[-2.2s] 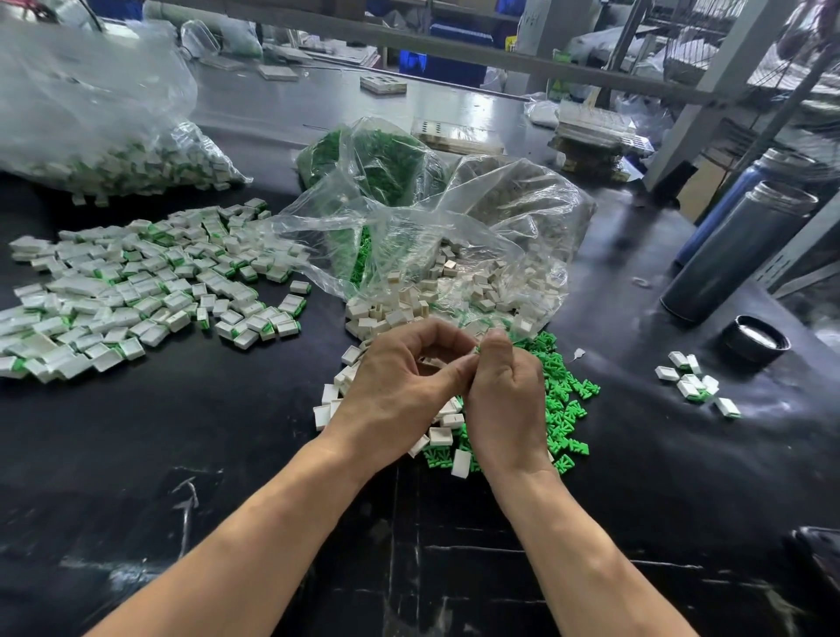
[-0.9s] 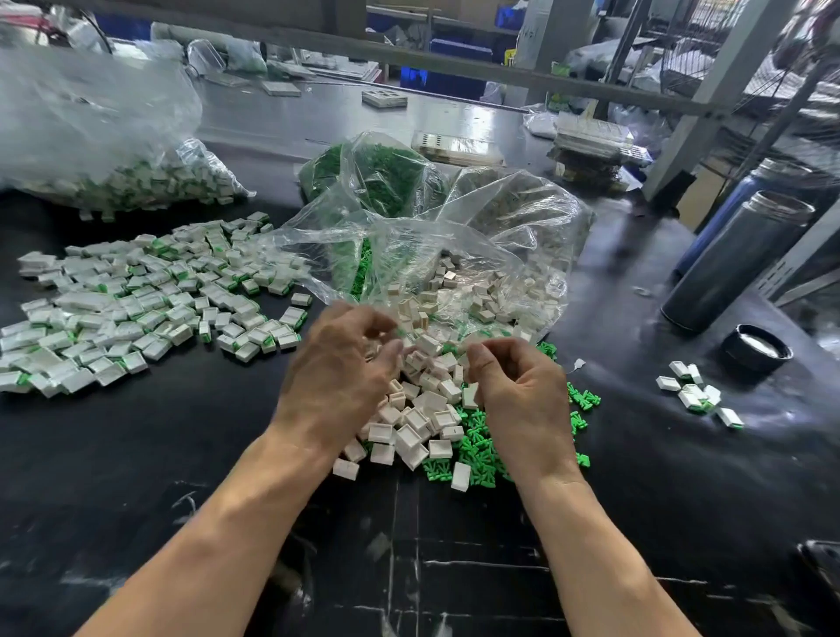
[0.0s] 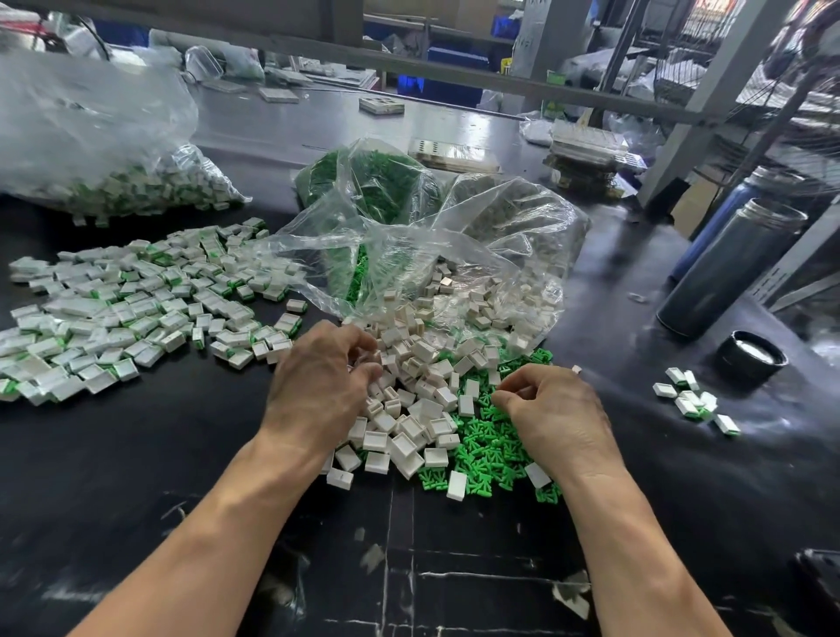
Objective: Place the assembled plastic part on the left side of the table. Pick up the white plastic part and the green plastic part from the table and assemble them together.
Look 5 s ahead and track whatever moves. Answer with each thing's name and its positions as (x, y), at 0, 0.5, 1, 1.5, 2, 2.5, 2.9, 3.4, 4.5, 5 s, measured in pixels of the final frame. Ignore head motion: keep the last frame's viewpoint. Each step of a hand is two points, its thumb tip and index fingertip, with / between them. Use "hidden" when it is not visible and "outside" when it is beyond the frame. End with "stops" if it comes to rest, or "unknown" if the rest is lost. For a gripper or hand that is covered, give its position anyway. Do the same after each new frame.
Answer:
white and green assembled plastic part: (315, 352) (278, 356) stops
white plastic housing: (371, 360) (367, 353) (380, 358) (394, 358) (402, 361) (428, 369) stops
green plastic clip: hidden hidden hidden hidden (483, 398) (475, 354) (449, 359) stops
left hand: (384, 365)/(377, 345) (390, 357)/(374, 340) (408, 358)/(399, 336) (416, 361)/(412, 336) (424, 367)/(421, 343) (445, 379)/(443, 358) stops
right hand: (491, 386)/(498, 393) (477, 396)/(491, 405) (470, 397)/(485, 407) (475, 399)/(484, 406) (482, 393)/(482, 392) (482, 352)/(477, 350) (453, 365)/(451, 354) (448, 365)/(452, 359) (452, 361)/(454, 358) (449, 365)/(445, 370)

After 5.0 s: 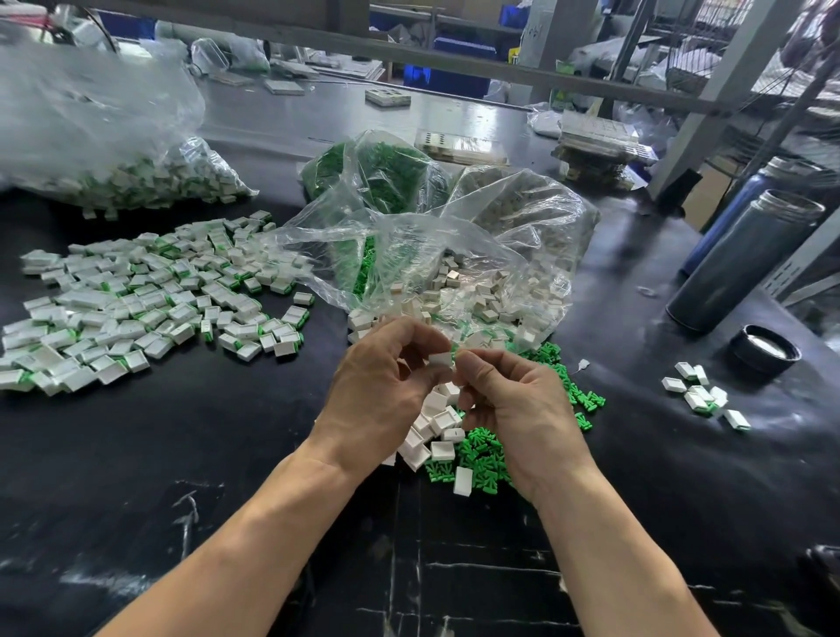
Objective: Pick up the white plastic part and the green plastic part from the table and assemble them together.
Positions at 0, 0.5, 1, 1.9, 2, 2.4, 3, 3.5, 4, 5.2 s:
white plastic housing: (440, 360) (440, 350) (443, 351) (449, 348) (451, 348) (458, 355) (463, 355) (461, 357) (460, 358) (453, 354)
left hand: (448, 370)/(447, 349) (443, 354)/(442, 341) (443, 362)/(444, 354) (446, 353)/(461, 346) (455, 357)/(464, 344) (461, 366)/(465, 361) (474, 361)/(479, 354) (470, 361)/(476, 355) (465, 362)/(474, 358) (471, 368)/(462, 351)
right hand: (456, 358)/(452, 362) (459, 354)/(456, 359) (453, 361)/(452, 367) (472, 330)/(432, 364) (472, 330)/(434, 366) (484, 321)/(428, 376) (490, 327)/(438, 377) (495, 333)/(447, 374) (493, 336)/(447, 368) (469, 342)/(462, 351)

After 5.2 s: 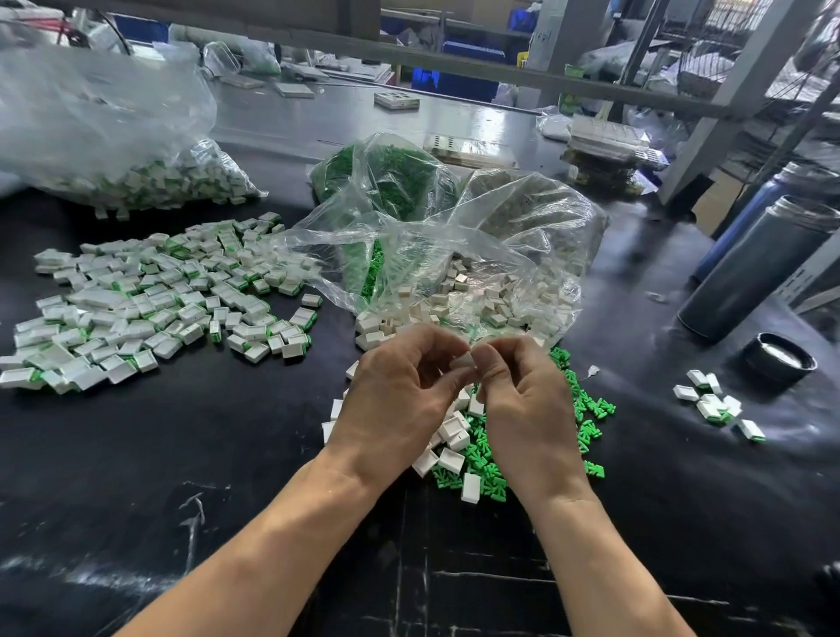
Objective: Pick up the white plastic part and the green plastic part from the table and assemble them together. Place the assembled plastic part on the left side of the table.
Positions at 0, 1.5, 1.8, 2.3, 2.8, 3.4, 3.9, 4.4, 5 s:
white plastic housing: (463, 360) hidden hidden (319, 339) stops
white plastic housing: hidden (380, 367) (385, 332) (438, 339) (447, 344) (459, 346) (455, 349) (448, 358) (449, 359)
green plastic clip: hidden hidden (497, 412) (493, 359) (473, 349) (474, 343) (468, 350) (459, 357) (459, 358)
left hand: (480, 374)/(471, 357) (394, 361)/(378, 360) (395, 339)/(387, 348) (442, 346)/(443, 326) (446, 341)/(445, 333) (464, 358)/(459, 345) (461, 358)/(454, 347) (445, 371)/(453, 362) (446, 371)/(454, 363)
right hand: (478, 347)/(471, 357) (499, 396)/(505, 402) (492, 398)/(505, 405) (493, 361)/(494, 355) (479, 352)/(483, 347) (478, 348)/(482, 350) (473, 354)/(471, 354) (463, 367)/(462, 362) (461, 369)/(458, 367)

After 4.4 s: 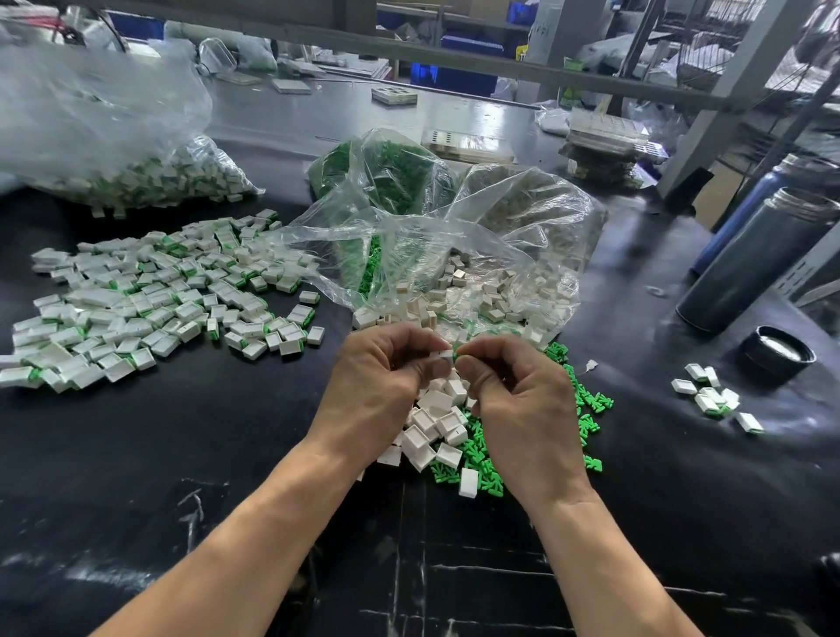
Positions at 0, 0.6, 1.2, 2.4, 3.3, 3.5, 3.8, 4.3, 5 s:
white plastic housing: (445, 353) (446, 355) (472, 355) (482, 365) (445, 338) (440, 338) (443, 346) (429, 332) (410, 335)
green plastic clip: (455, 352) (455, 353) (488, 358) (490, 361) (457, 337) (451, 338) (452, 344) (437, 331) hidden
left hand: (442, 366)/(449, 358) (443, 367)/(451, 359) (476, 366)/(478, 356) (488, 370)/(485, 363) (459, 345)/(453, 335) (448, 349)/(446, 334) (443, 354)/(446, 339) (439, 342)/(434, 322) (416, 336)/(418, 330)
right hand: (459, 362)/(458, 358) (458, 364)/(455, 362) (504, 320)/(453, 378) (500, 337)/(441, 342) (497, 325)/(462, 355) (458, 340)/(459, 338) (453, 348)/(455, 351) (481, 340)/(473, 356) (541, 347)/(529, 343)

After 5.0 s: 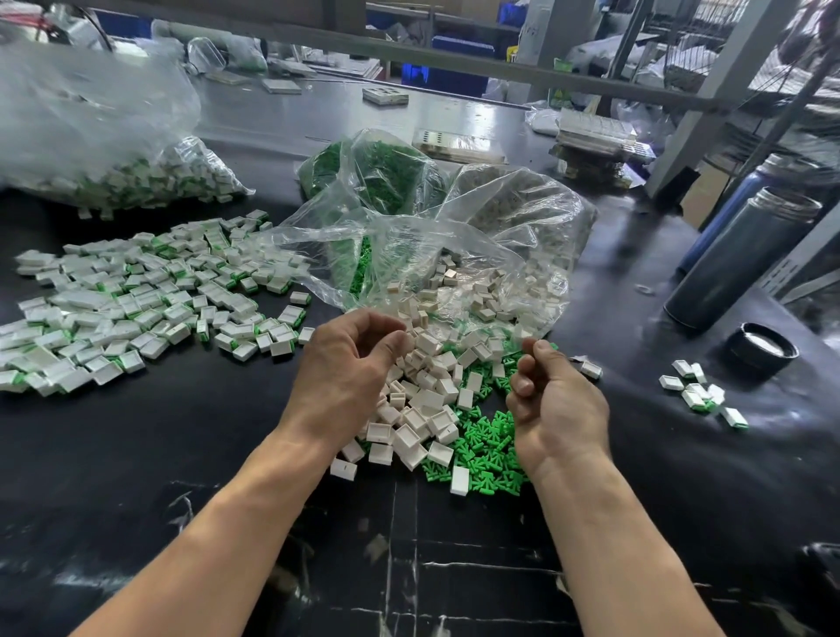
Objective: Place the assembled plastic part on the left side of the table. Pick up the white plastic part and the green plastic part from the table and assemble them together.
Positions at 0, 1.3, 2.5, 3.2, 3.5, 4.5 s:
white plastic housing: (400, 335) (420, 345) (334, 308) hidden hidden hidden
white plastic housing: hidden hidden hidden (407, 387) (405, 383) (435, 351)
green plastic clip: hidden hidden hidden hidden (483, 393) (447, 349)
left hand: (407, 336)/(409, 330) (423, 355)/(422, 337) (335, 304)/(344, 305) (420, 393)/(403, 383) (420, 387)/(406, 381) (441, 359)/(440, 345)
right hand: (531, 345)/(519, 342) (454, 353)/(451, 330) (471, 351)/(462, 354) (485, 359)/(501, 386) (475, 386)/(484, 382) (461, 341)/(453, 346)

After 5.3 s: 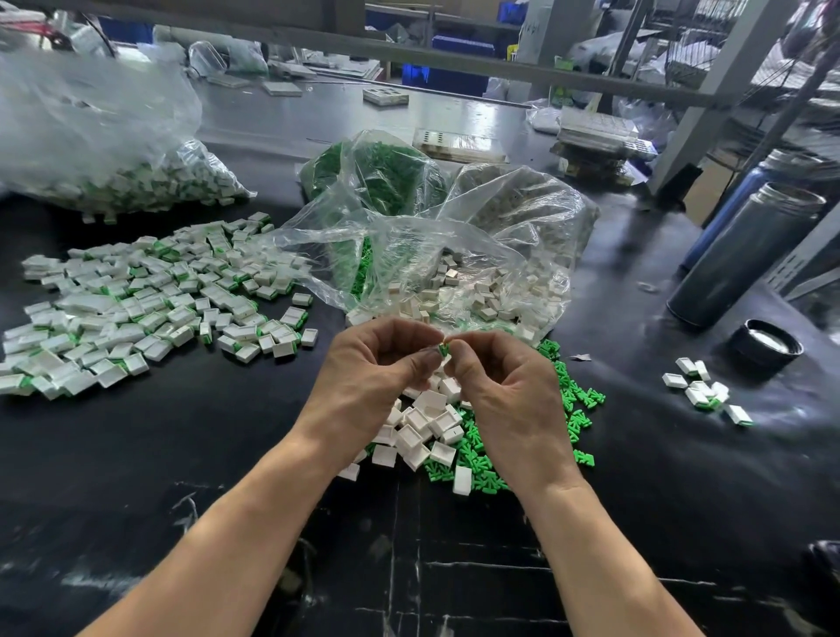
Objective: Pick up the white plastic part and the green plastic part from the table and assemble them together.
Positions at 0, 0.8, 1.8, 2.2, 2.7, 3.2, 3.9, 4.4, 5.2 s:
white plastic housing: (436, 351) (436, 351) (433, 345) (435, 333) (461, 349) (468, 360) (471, 359) (468, 359) (434, 338)
green plastic clip: (444, 349) (443, 351) (442, 345) (446, 333) (473, 346) (478, 358) (478, 356) (475, 355) (443, 339)
left hand: (440, 357)/(439, 342) (435, 358)/(435, 353) (438, 352)/(434, 350) (442, 338)/(438, 331) (465, 359)/(466, 350) (473, 364)/(468, 354) (475, 364)/(475, 358) (474, 366)/(476, 361) (440, 346)/(442, 332)
right hand: (452, 344)/(448, 346) (450, 350)/(446, 349) (456, 349)/(435, 343) (458, 340)/(431, 360) (490, 313)/(431, 390) (484, 326)/(423, 347) (491, 336)/(430, 342) (494, 340)/(435, 359) (455, 335)/(449, 342)

